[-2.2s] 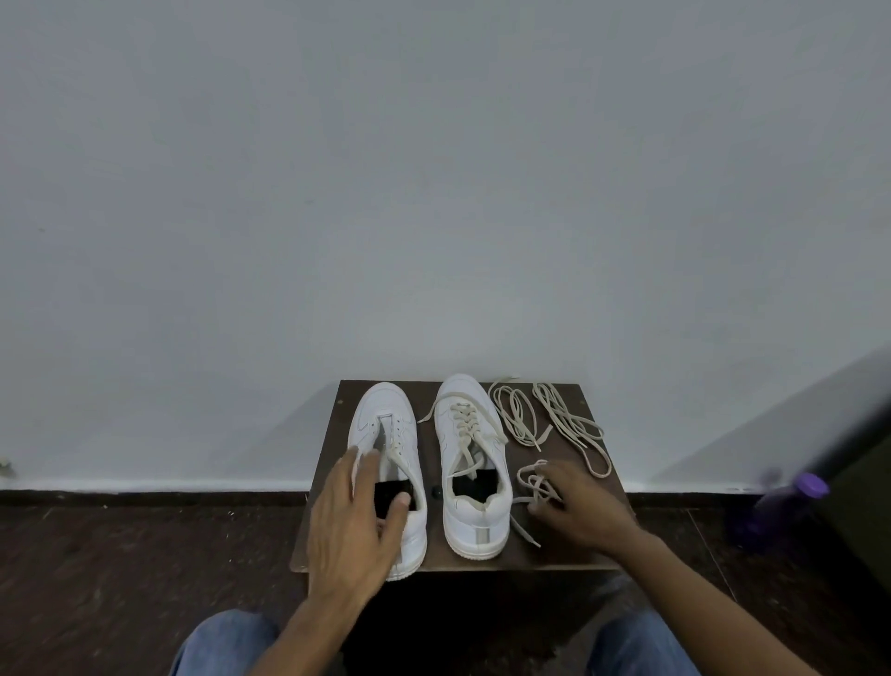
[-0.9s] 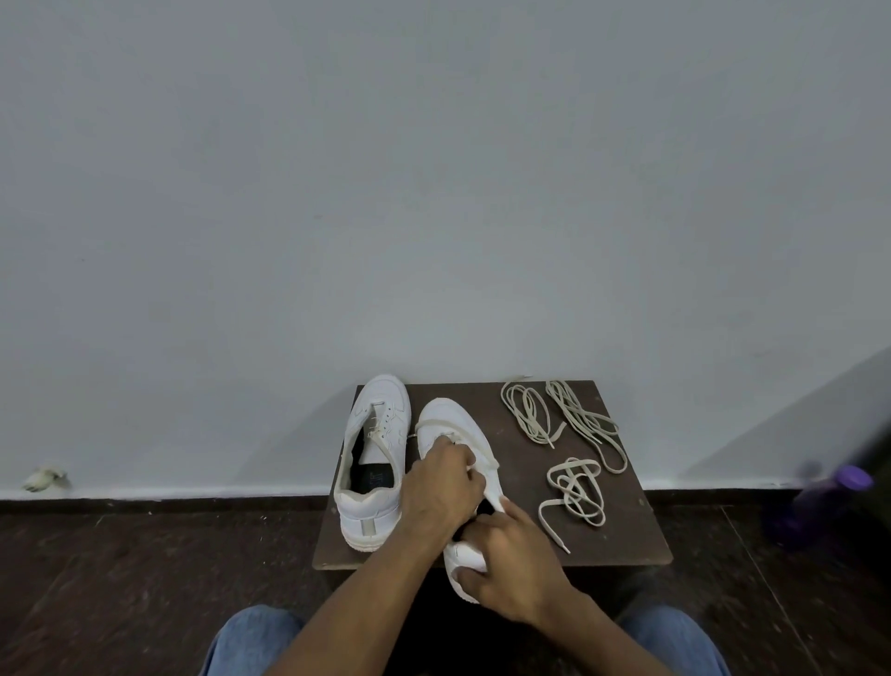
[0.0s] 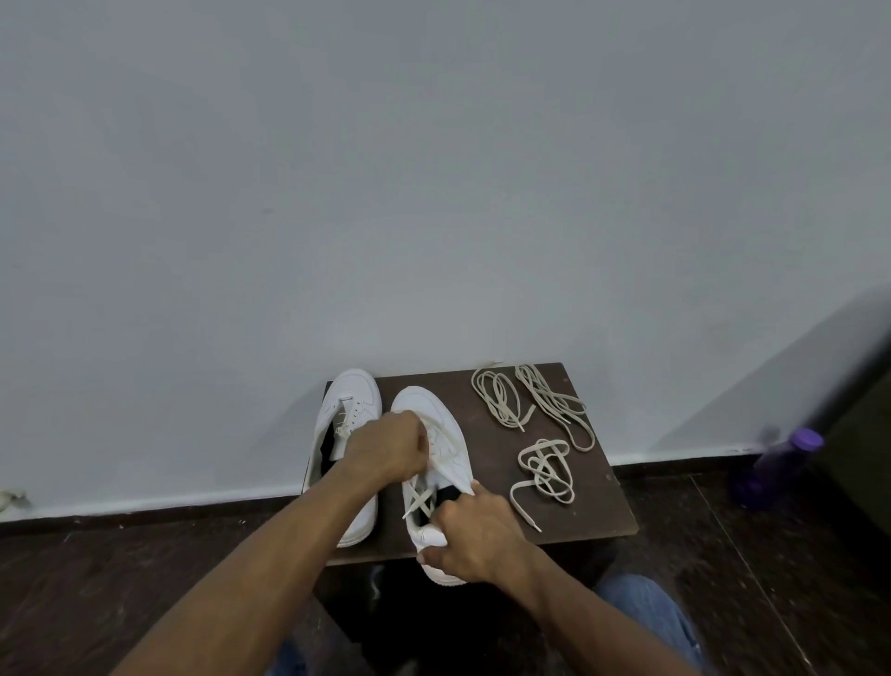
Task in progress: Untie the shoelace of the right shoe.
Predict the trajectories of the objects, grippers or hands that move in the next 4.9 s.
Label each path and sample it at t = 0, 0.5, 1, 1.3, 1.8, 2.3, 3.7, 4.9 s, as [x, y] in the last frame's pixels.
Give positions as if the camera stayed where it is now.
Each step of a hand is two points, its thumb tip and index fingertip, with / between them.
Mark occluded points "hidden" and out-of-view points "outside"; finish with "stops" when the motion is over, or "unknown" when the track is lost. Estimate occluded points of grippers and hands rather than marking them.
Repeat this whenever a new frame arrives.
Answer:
left hand: [416, 457]/[421, 458] [408, 465]/[409, 465] [407, 423]/[402, 436] [413, 457]/[382, 475] [403, 385]/[388, 413] [431, 450]/[430, 444] [409, 470]/[402, 496] [403, 473]/[401, 486]
right hand: [417, 552]/[441, 527] [414, 541]/[441, 511] [413, 536]/[441, 507] [413, 537]/[441, 508] [412, 536]/[440, 508] [412, 536]/[439, 504] [435, 441]/[437, 445] [429, 455]/[432, 445]

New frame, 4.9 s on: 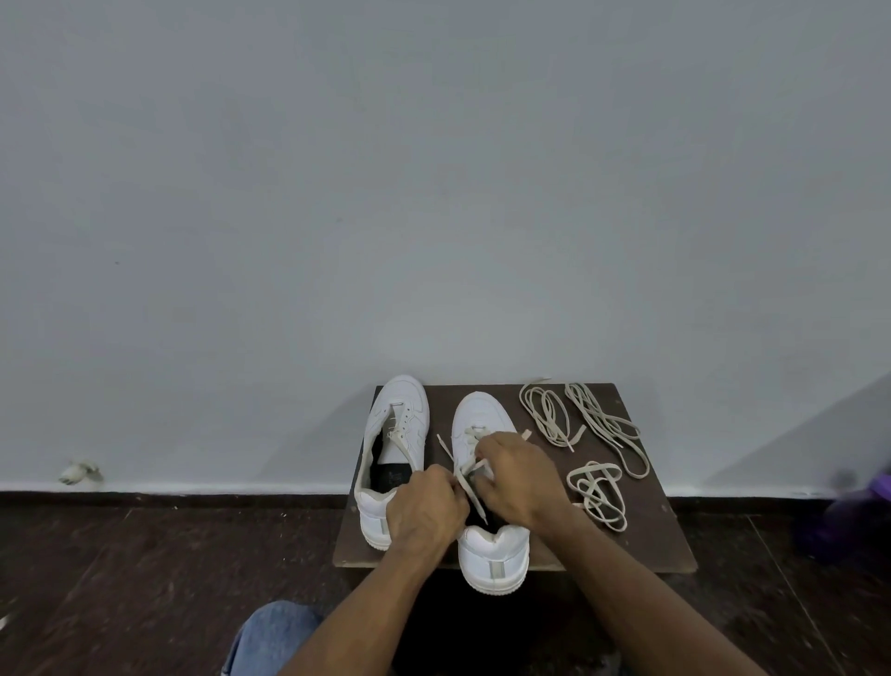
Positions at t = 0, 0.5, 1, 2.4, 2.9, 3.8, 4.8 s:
cream shoelace: [476, 453] [488, 447] [484, 449] [479, 444] [478, 444] [482, 445] [471, 433]
left hand: [452, 483]/[449, 496] [456, 481]/[450, 492] [468, 468]/[459, 457] [482, 405]/[476, 426] [488, 397]/[470, 419] [470, 434]/[467, 431] [472, 473]/[459, 469]
right hand: [479, 467]/[482, 458] [569, 397]/[559, 404] [465, 553]/[467, 528] [454, 554]/[466, 515] [455, 554]/[469, 520] [454, 554]/[469, 521] [482, 507]/[472, 513]

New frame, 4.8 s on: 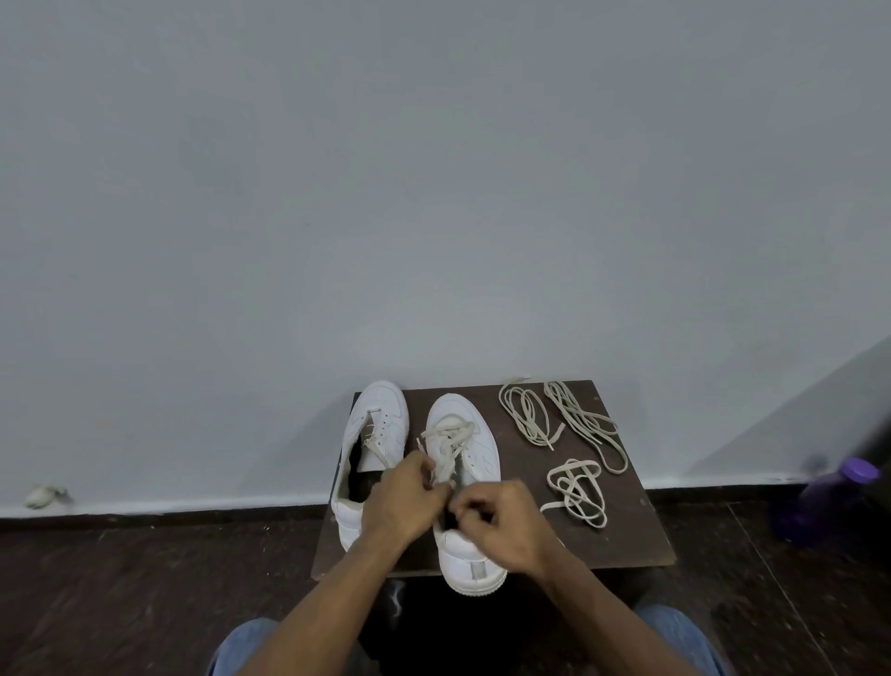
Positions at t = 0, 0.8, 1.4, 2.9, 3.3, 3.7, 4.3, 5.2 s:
cream shoelace: [448, 436] [457, 440] [456, 439] [456, 443] [452, 440] [457, 444] [467, 444] [459, 442]
left hand: [450, 477]/[437, 473] [432, 467]/[425, 474] [431, 470]/[423, 474] [429, 472]/[422, 474] [433, 471]/[421, 475] [429, 472]/[420, 473] [436, 469]/[427, 468] [424, 404]/[404, 387]
right hand: [460, 511]/[450, 517] [491, 439]/[486, 426] [486, 428]/[485, 445] [474, 427]/[486, 424] [456, 457]/[467, 463] [484, 446]/[482, 426] [501, 464]/[498, 466] [434, 558]/[459, 534]

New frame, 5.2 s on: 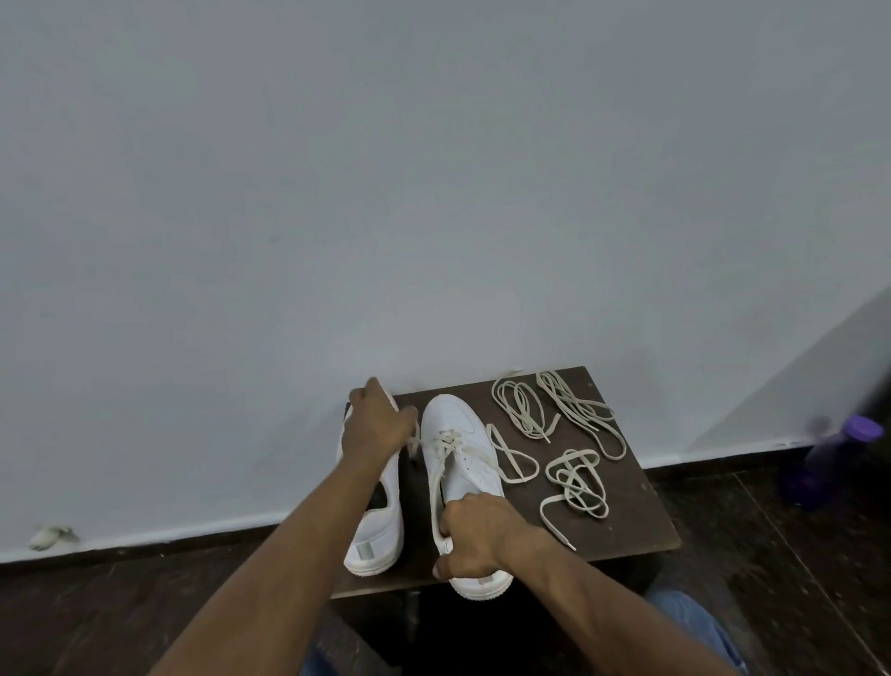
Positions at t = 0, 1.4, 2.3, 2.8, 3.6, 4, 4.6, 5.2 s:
cream shoelace: [451, 445] [434, 441] [456, 422] [424, 439] [423, 446] [414, 447] [421, 444] [431, 447]
left hand: [411, 411]/[389, 395] [411, 389]/[418, 405] [444, 442]/[456, 392] [405, 399]/[414, 395] [430, 471]/[425, 473] [410, 476]/[407, 469] [419, 473]/[411, 463] [420, 470]/[414, 465]
right hand: [434, 567]/[458, 540] [441, 545]/[451, 523] [441, 544]/[452, 519] [442, 543]/[452, 524] [436, 525]/[444, 535] [434, 460]/[434, 455] [435, 467]/[437, 457] [452, 450]/[449, 416]

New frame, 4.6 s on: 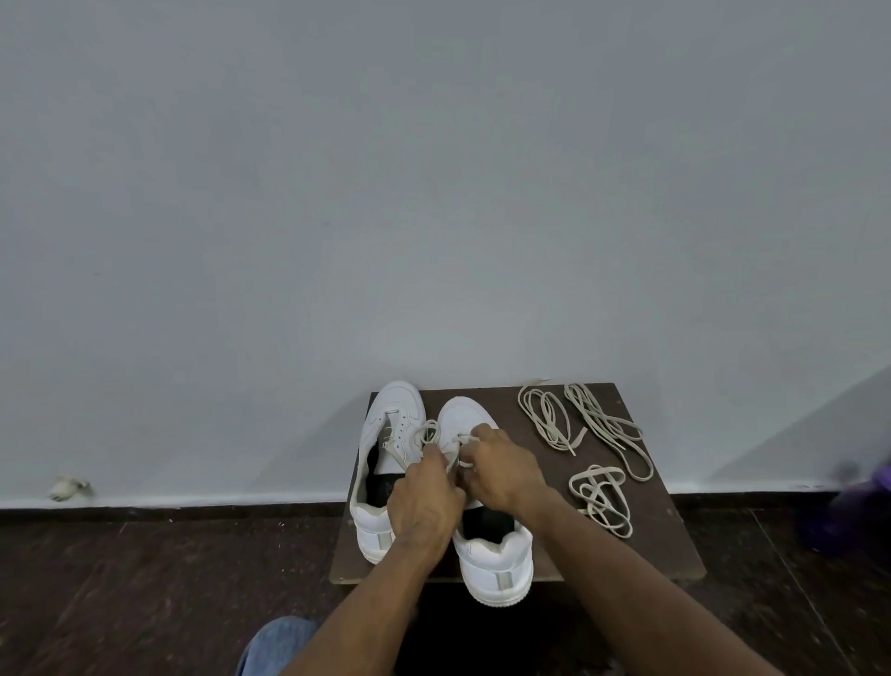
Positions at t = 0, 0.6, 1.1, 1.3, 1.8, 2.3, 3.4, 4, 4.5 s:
cream shoelace: [450, 442] [460, 446] [503, 442] [488, 443] [489, 447] [481, 443] [471, 431] [441, 415] [479, 424]
left hand: [447, 471]/[440, 460] [449, 468]/[442, 462] [444, 472]/[440, 461] [444, 469]/[442, 459] [466, 444]/[462, 434] [455, 440]/[459, 443] [473, 431]/[482, 386] [420, 348]/[419, 342] [471, 451]/[464, 430]
right hand: [462, 467]/[463, 457] [481, 452]/[480, 417] [555, 383]/[547, 394] [514, 428]/[515, 419] [449, 563]/[472, 535] [454, 552]/[468, 524] [457, 545]/[472, 524] [455, 543]/[469, 523] [448, 542]/[464, 536]

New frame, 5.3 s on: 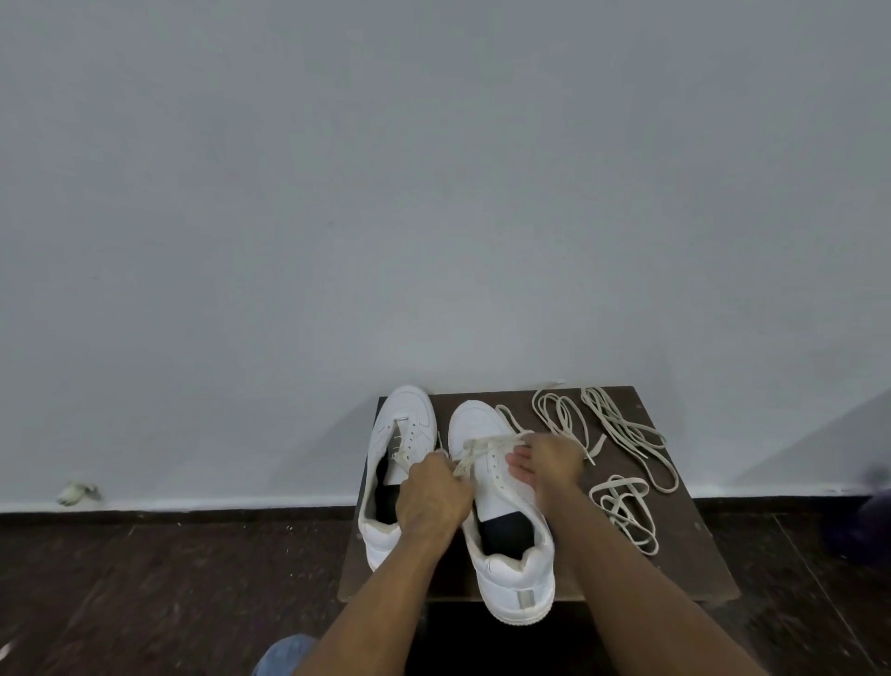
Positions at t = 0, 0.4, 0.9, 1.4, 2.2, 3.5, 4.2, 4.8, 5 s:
cream shoelace: [496, 445] [479, 446] [516, 434] [478, 453] [527, 437] [558, 352] [496, 436] [499, 434] [548, 383]
left hand: [458, 479]/[455, 489] [461, 471]/[456, 477] [463, 470]/[456, 477] [460, 483]/[454, 474] stops
right hand: [523, 444]/[517, 444] [485, 457]/[479, 439] [576, 386]/[576, 385] [481, 458]/[476, 441] [571, 391]/[571, 400] [644, 230]/[666, 245] [500, 440]/[521, 461] [514, 431]/[510, 442] [558, 363]/[546, 369]

